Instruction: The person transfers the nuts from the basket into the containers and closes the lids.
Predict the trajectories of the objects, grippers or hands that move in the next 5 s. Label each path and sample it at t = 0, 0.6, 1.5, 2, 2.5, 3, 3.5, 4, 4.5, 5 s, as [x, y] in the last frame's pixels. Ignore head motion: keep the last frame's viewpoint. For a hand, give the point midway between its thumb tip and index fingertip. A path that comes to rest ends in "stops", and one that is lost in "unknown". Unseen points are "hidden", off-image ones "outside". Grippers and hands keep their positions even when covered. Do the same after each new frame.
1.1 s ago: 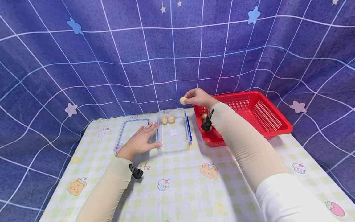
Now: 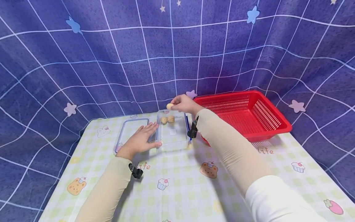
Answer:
tan walnut: [170, 107] [165, 110] [164, 119] [163, 123] [163, 124] stops
right hand: [167, 107] [163, 112] [160, 121] [161, 123] [160, 126] [160, 126] [160, 125] [164, 109] [182, 98] [202, 101]

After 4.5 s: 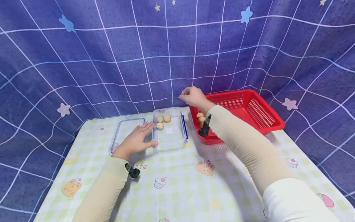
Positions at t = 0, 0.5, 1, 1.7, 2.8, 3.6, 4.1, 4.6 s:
tan walnut: [210, 123] [210, 123] [210, 123] [210, 123] [209, 123] [210, 114] [206, 106] [201, 102]
right hand: [177, 97] [198, 100] [204, 107] [206, 108] [207, 123] [207, 114] [203, 107] [199, 104]

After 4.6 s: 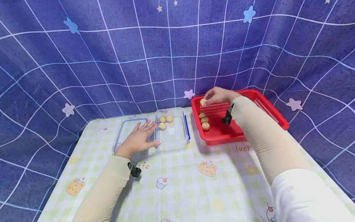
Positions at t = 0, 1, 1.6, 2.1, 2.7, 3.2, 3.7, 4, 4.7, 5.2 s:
tan walnut: [204, 102] [187, 103] [177, 105] [172, 108] [170, 113] [167, 116] [167, 121] [168, 122] [167, 124] [169, 124]
right hand: [201, 104] [185, 104] [175, 107] [170, 111] [168, 113] [165, 119] [166, 123] [166, 123] [166, 123] [164, 118]

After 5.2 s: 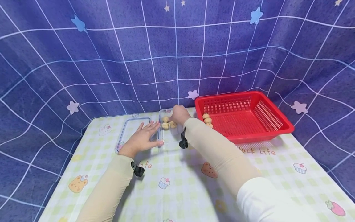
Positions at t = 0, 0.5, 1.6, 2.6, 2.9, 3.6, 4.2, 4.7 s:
tan walnut: [206, 116] [206, 116] [206, 116] [205, 116] [205, 116] [206, 110] [205, 104] [201, 102]
right hand: [167, 118] [175, 101] [202, 105] [202, 115] [202, 117] [203, 110] [202, 103] [198, 101]

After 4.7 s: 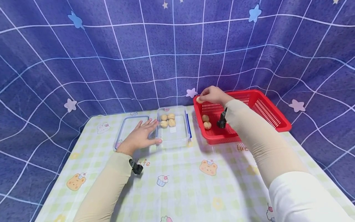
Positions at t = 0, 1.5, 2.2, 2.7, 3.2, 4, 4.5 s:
tan walnut: [200, 100] [176, 106] [168, 115] [167, 121] [165, 127] stops
right hand: [196, 99] [173, 107] [165, 114] [164, 122] [162, 127] [160, 130] [161, 123]

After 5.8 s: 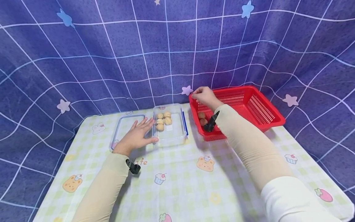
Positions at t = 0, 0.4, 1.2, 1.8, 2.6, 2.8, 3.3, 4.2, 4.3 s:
tan walnut: [201, 115] [201, 115] [201, 115] [201, 115] [202, 112] [202, 109] [200, 105] [193, 100] [192, 100]
right hand: [189, 96] [194, 101] [195, 109] [197, 114] [198, 113] [198, 111] [196, 104] [189, 99] [188, 98]

